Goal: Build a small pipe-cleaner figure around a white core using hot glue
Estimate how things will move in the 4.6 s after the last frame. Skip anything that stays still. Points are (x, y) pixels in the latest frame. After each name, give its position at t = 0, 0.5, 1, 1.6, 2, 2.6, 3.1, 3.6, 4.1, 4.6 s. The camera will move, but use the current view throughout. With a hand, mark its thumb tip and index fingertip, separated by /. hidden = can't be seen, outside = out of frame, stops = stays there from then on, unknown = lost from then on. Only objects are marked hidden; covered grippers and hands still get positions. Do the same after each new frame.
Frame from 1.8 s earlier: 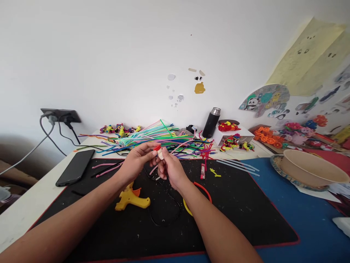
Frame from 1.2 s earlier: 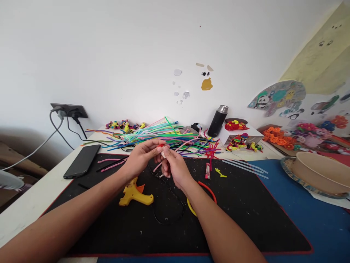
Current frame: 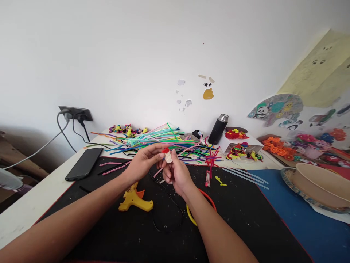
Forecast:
left hand: (166, 154)/(170, 147) (166, 153)/(166, 151) (166, 152)/(164, 154) (165, 153)/(168, 152) (167, 156)/(168, 152) (164, 151)/(165, 145) (164, 153)/(166, 146) (165, 153)/(166, 152) (163, 147)/(165, 148) (166, 154)/(166, 147)
right hand: (175, 149)/(164, 166) (173, 149)/(163, 166) (172, 150)/(162, 167) (172, 150)/(163, 167) (173, 150)/(164, 167) (169, 152)/(162, 165) (170, 151)/(161, 164) (170, 151)/(161, 165) (168, 152)/(159, 164) (166, 153)/(160, 165)

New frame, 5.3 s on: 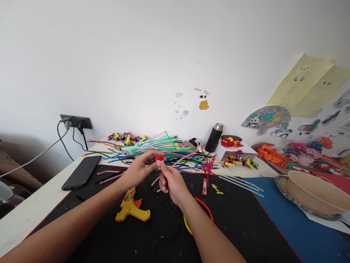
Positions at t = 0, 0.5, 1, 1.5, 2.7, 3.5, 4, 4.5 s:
left hand: (163, 163)/(164, 155) (161, 162)/(161, 160) (161, 165)/(161, 162) (161, 163)/(160, 158) (162, 164)/(161, 162) (162, 165)/(161, 161) (161, 173)/(162, 161) (160, 170)/(162, 161)

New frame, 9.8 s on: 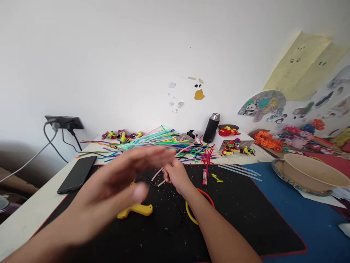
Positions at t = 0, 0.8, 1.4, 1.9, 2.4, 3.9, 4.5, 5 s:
white core figure with red top: hidden (157, 161) (157, 160) (155, 160) (153, 159) (152, 171) (153, 172) (154, 165)
left hand: (144, 182)/(157, 159) (156, 167)/(160, 151) (158, 166)/(162, 156) (157, 166)/(161, 156) (154, 166)/(156, 157) (151, 161)/(151, 157) (153, 169)/(153, 164) (155, 169)/(156, 163)

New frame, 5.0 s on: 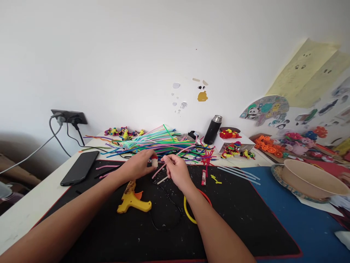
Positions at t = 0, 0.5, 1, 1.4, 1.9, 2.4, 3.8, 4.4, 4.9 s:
white core figure with red top: (155, 162) (158, 155) (152, 163) (152, 170) stops
left hand: (155, 166)/(156, 160) (159, 159)/(160, 150) (152, 166)/(155, 162) (154, 173)/(154, 169) stops
right hand: (164, 156)/(162, 162) (161, 157)/(160, 161) (162, 156)/(161, 162) (185, 156)/(185, 162) (208, 163)/(208, 167) (198, 162)/(197, 163) (214, 160)/(212, 162) (209, 163)/(209, 164) (211, 164)/(211, 169)

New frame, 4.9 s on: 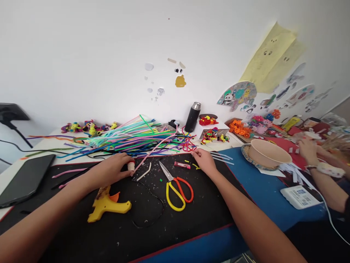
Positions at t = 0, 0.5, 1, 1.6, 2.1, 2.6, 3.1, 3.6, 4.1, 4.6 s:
white core figure with red top: (131, 166) (134, 157) (138, 157) (131, 147) (137, 150) (137, 149) (138, 151) (137, 150) (135, 150) (130, 145)
short red pipe cleaner: (189, 149) (177, 158) (164, 155) (144, 156) (144, 160) (144, 160) (150, 168) (151, 162) (145, 161) (154, 155)
left hand: (134, 170)/(135, 164) (136, 163)/(139, 153) (140, 166)/(143, 150) (133, 153)/(134, 143) (138, 154)/(139, 145) (138, 153)/(137, 145) (140, 156)/(139, 147) (139, 155)/(138, 146) (135, 155)/(139, 145) (130, 149)/(133, 141)
right hand: (192, 152)/(192, 156) (178, 160)/(181, 168) (162, 157)/(165, 166) (141, 157)/(144, 166) (142, 164)/(144, 170) (143, 163)/(144, 170) (145, 161)/(145, 170) (146, 160)/(146, 169) (149, 155)/(145, 167) (156, 156)/(154, 162)

